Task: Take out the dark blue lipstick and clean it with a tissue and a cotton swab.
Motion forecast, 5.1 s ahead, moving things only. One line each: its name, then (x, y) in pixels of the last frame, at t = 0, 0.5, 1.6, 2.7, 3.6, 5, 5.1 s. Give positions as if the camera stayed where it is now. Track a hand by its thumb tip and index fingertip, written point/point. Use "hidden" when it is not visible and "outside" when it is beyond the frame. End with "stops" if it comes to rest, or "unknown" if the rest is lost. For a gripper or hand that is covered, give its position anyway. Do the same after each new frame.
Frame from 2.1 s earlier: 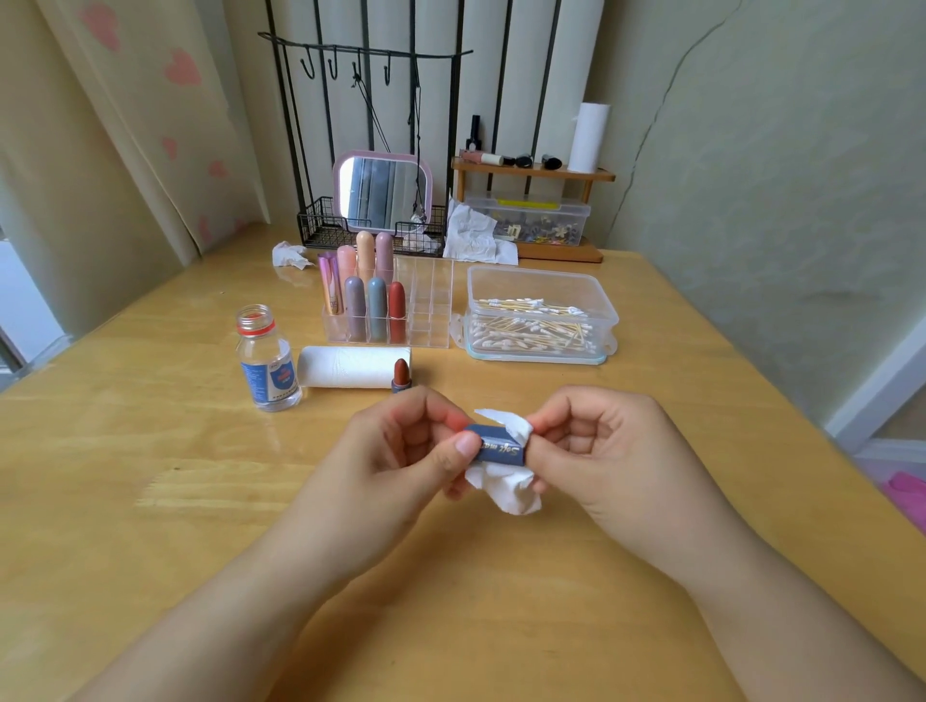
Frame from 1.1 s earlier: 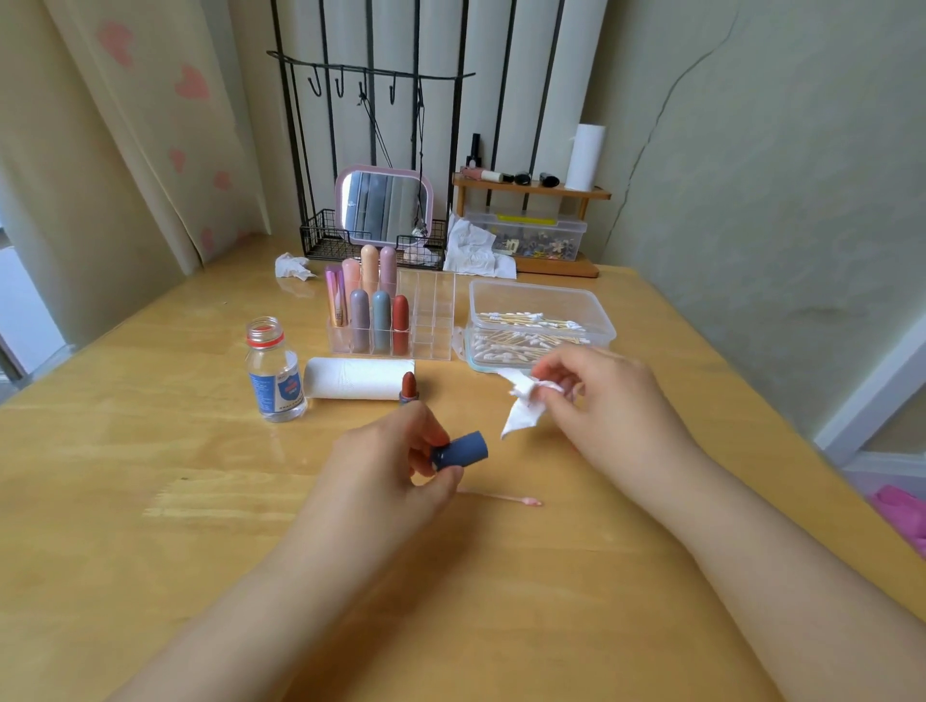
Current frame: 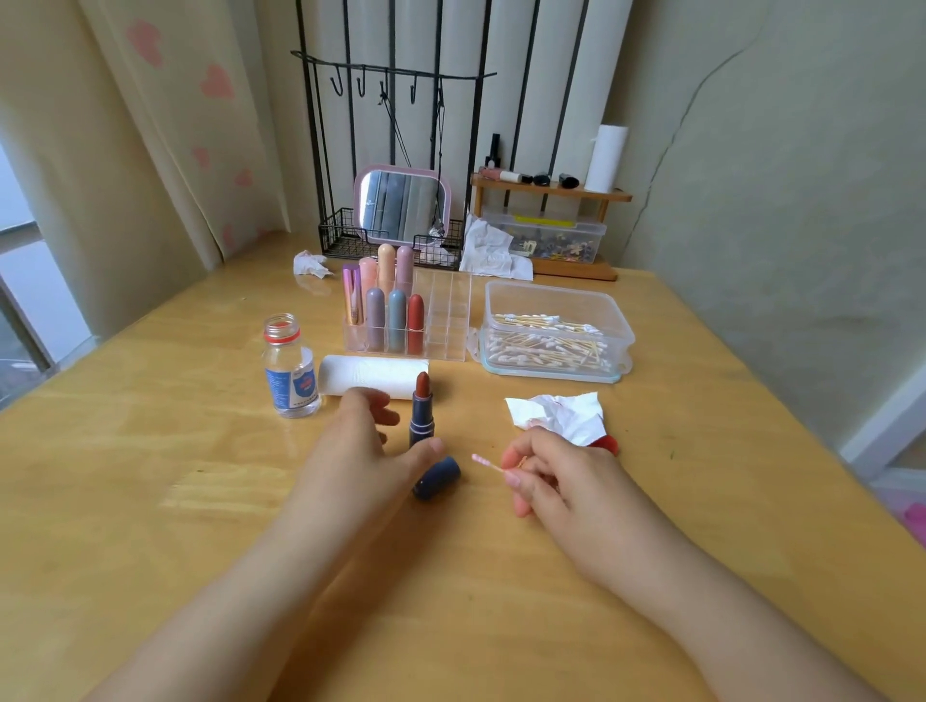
dark blue lipstick with red tip: (421, 414) (416, 396) (488, 419) (516, 432) (519, 432) (505, 424) (506, 425)
pink-stained cotton swab: (506, 472) (506, 413) (563, 412) (576, 406) (581, 406) (569, 411) (569, 411)
left hand: (440, 436)/(392, 396) (443, 399)/(442, 398) (489, 442)/(500, 445) (498, 444)/(547, 453) (508, 440)/(544, 449) (499, 441)/(533, 441) (500, 440)/(535, 444)
right hand: (501, 468)/(501, 479) (499, 407)/(495, 426) (548, 407)/(541, 428) (566, 403)/(556, 416) (570, 400)/(556, 423) (552, 403)/(540, 405) (556, 404)/(539, 404)

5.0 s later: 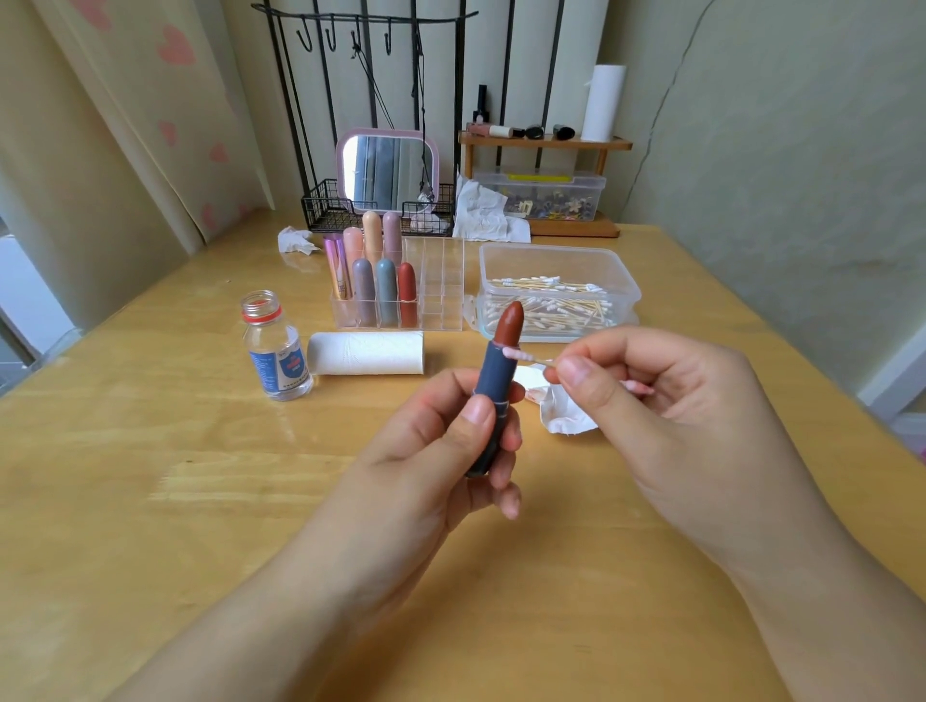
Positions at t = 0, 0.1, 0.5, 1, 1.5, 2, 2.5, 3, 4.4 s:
dark blue lipstick with red tip: (495, 389) (496, 389) (504, 395) (501, 396) (488, 385) (500, 394) (507, 405) (478, 382) (500, 389)
pink-stained cotton swab: (572, 371) (571, 370) (580, 369) (577, 359) (571, 365) (580, 367) (583, 364) (562, 365) (567, 390)
left hand: (496, 410)/(534, 408) (497, 409)/(537, 410) (498, 414)/(549, 420) (520, 404)/(552, 403) (487, 399)/(538, 411) (498, 413)/(543, 426) (507, 405)/(560, 424) (489, 401)/(507, 407) (502, 422)/(505, 418)
right hand: (553, 363)/(539, 367) (558, 365)/(539, 366) (567, 362)/(556, 392) (566, 345)/(565, 373) (569, 361)/(547, 376) (565, 364)/(548, 373) (584, 363)/(574, 379) (565, 364)/(556, 390) (547, 381)/(549, 409)

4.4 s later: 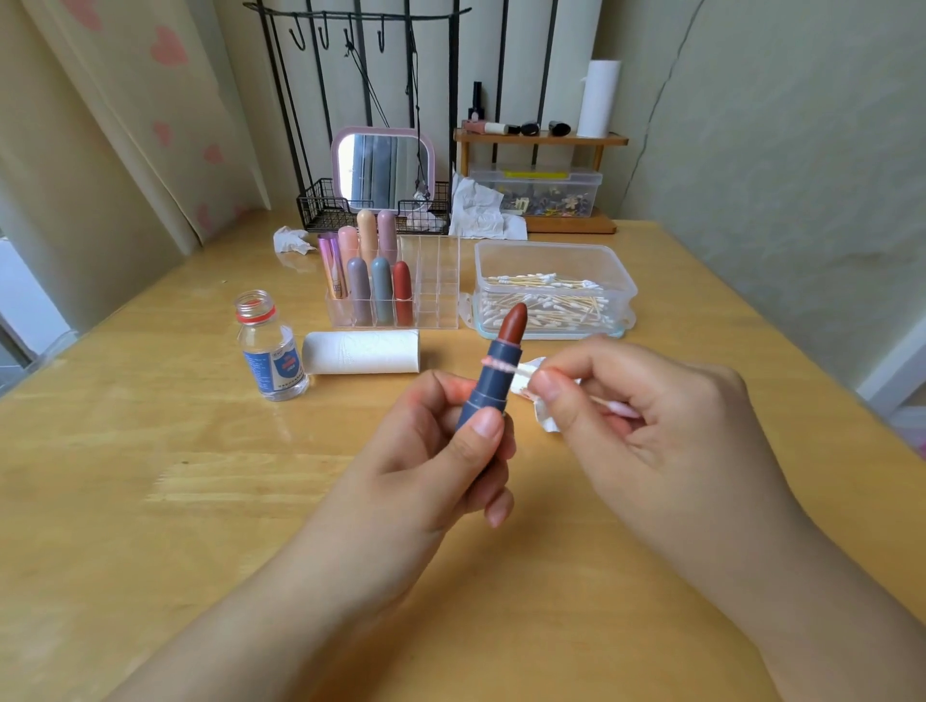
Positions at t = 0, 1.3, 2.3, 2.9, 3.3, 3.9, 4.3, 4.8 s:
pink-stained cotton swab: (558, 386) (545, 402) (572, 371) (559, 393) (570, 380) (541, 415) (563, 385) (549, 405)
left hand: (494, 419)/(498, 416) (473, 389)/(512, 394) (485, 421)/(524, 389) (505, 437)/(521, 387) (504, 433)/(515, 388) (508, 440)/(506, 384) (491, 418)/(532, 404) (513, 432)/(525, 395)
right hand: (538, 378)/(541, 406) (526, 387)/(529, 417) (559, 352)/(556, 383) (538, 379)/(542, 412) (549, 363)/(549, 396) (514, 404)/(522, 439) (546, 370)/(544, 399) (529, 388)/(530, 420)

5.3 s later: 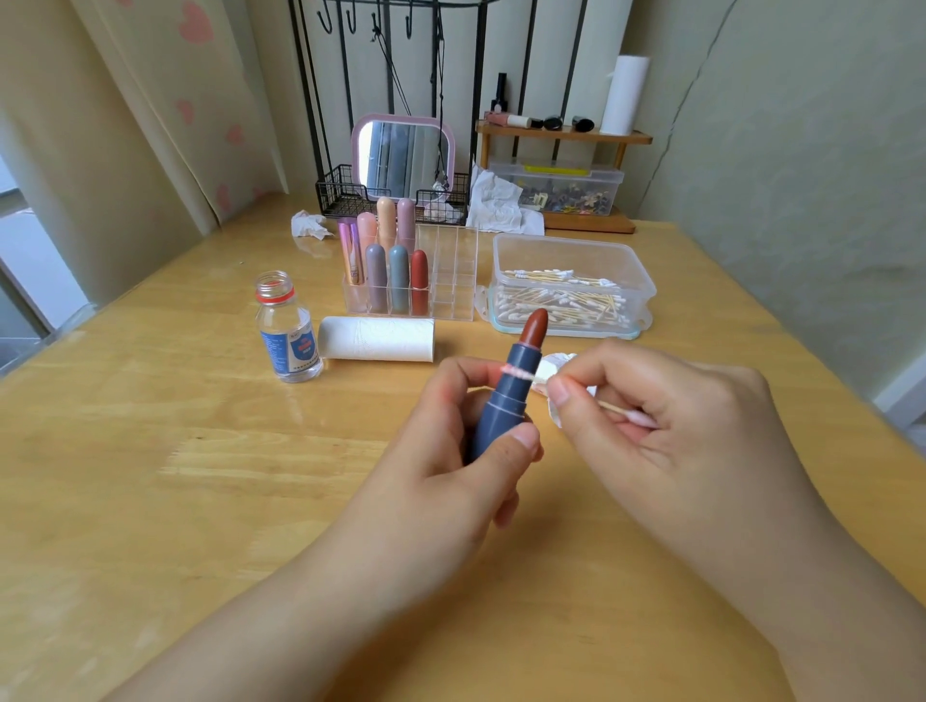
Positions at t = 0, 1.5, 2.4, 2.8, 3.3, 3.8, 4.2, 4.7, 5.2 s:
dark blue lipstick with red tip: (511, 392) (499, 374) (507, 390) (490, 368) (511, 385) (509, 382) (497, 379) (501, 375) (512, 376)
pink-stained cotton swab: (576, 395) (566, 402) (576, 388) (571, 399) (577, 394) (563, 403) (564, 395) (584, 371) (564, 406)
left hand: (535, 435)/(525, 383) (504, 405)/(534, 399) (538, 433)/(510, 395) (491, 387)/(527, 373) (539, 425)/(526, 391) (543, 433)/(519, 388) (557, 421)/(527, 393) (494, 397)/(526, 397) (539, 421)/(529, 393)
right hand: (551, 384)/(562, 417) (546, 385)/(553, 421) (551, 374)/(558, 410) (553, 383)/(555, 417) (560, 376)/(562, 411) (549, 386)/(553, 418) (548, 382)/(553, 413) (571, 358)/(567, 386) (550, 387)/(551, 417)

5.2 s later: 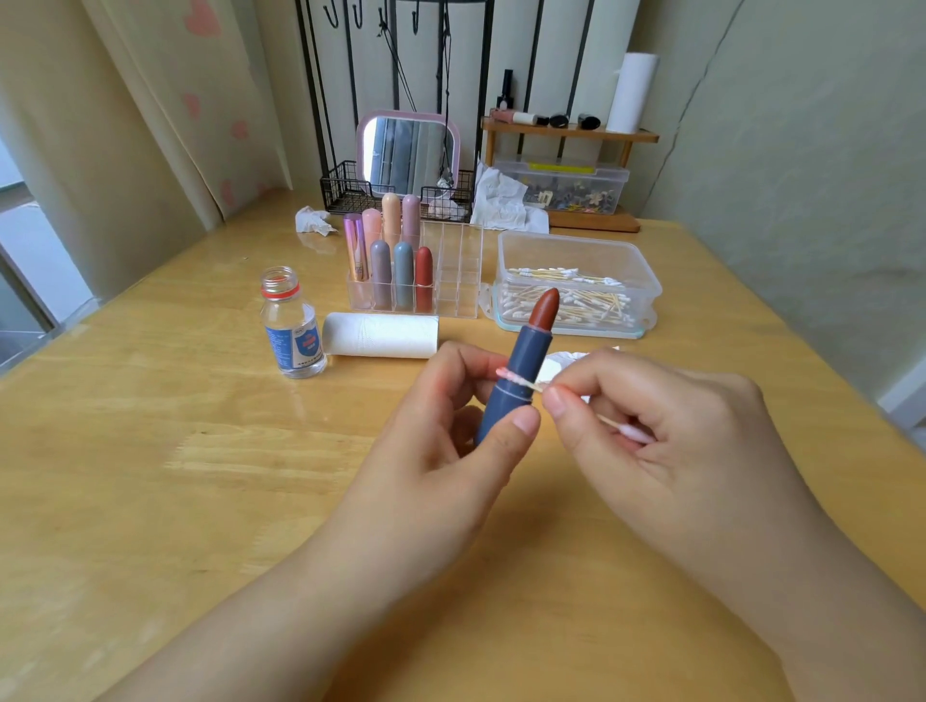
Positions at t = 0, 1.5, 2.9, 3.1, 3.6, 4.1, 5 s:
dark blue lipstick with red tip: (519, 373) (529, 359) (524, 351) (533, 352) (521, 348) (541, 366) (536, 355)
pink-stained cotton swab: (572, 404) (574, 382) (590, 379) (591, 377) (597, 377) (583, 384) (596, 381)
left hand: (547, 419)/(536, 391) (520, 397)/(555, 397) (529, 411)/(536, 395) (521, 394)/(574, 413) (528, 408)/(542, 394) (530, 391)/(589, 413) (519, 397)/(561, 405)
right hand: (558, 385)/(557, 415) (556, 384)/(557, 395) (572, 383)/(570, 392) (580, 383)/(575, 397) (592, 379)/(578, 391) (574, 389)/(559, 406) (577, 383)/(576, 402)

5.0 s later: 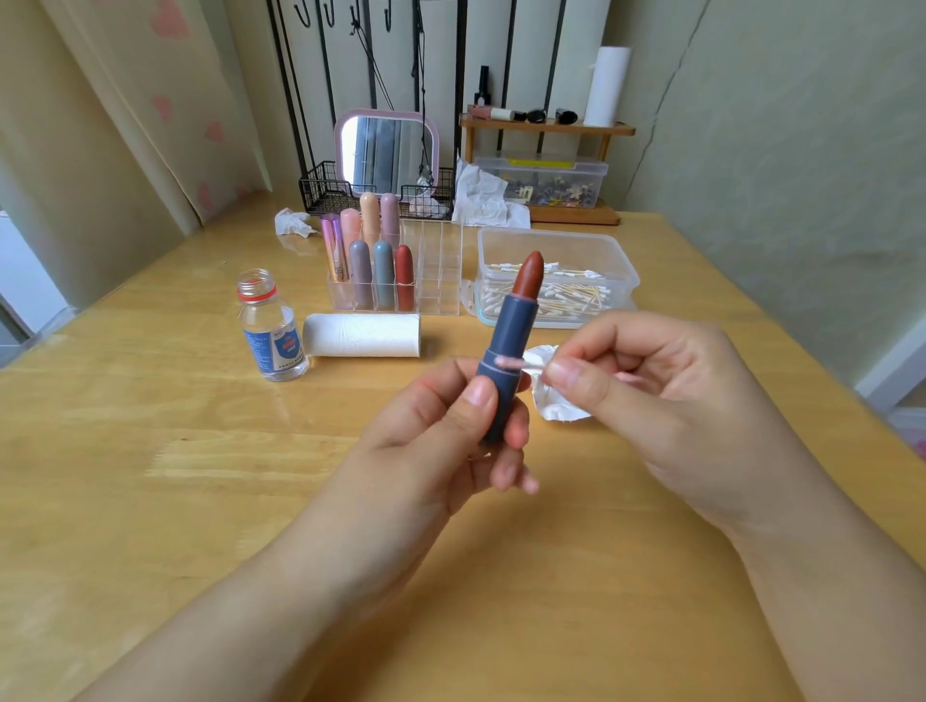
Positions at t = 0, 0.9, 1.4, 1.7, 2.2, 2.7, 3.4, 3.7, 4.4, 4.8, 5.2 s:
dark blue lipstick with red tip: (508, 347) (513, 353) (501, 351) (502, 351) (499, 347) (504, 357) (386, 364) (386, 379) (372, 391) (457, 407) (457, 407)
pink-stained cotton swab: (566, 371) (554, 380) (575, 376) (562, 375) (570, 375) (552, 378) (549, 392) (532, 411) (525, 415) (530, 415) (642, 319)
left hand: (492, 389)/(535, 396) (497, 391)/(543, 400) (502, 400)/(519, 384) (479, 371)/(548, 391) (513, 391)/(534, 392) (480, 370)/(543, 404) (414, 381)/(411, 372) (417, 394)/(405, 386) (421, 401)/(397, 398) (420, 396)/(403, 362) (438, 380)/(444, 339)
right hand: (546, 373)/(547, 393) (525, 386)/(545, 413) (560, 380)/(555, 397) (548, 380)/(538, 391) (558, 377)/(554, 395) (538, 380)/(531, 399) (534, 384)/(535, 405) (515, 407)/(519, 425) (507, 413)/(511, 431) (509, 409)/(512, 427) (631, 311)/(625, 321)

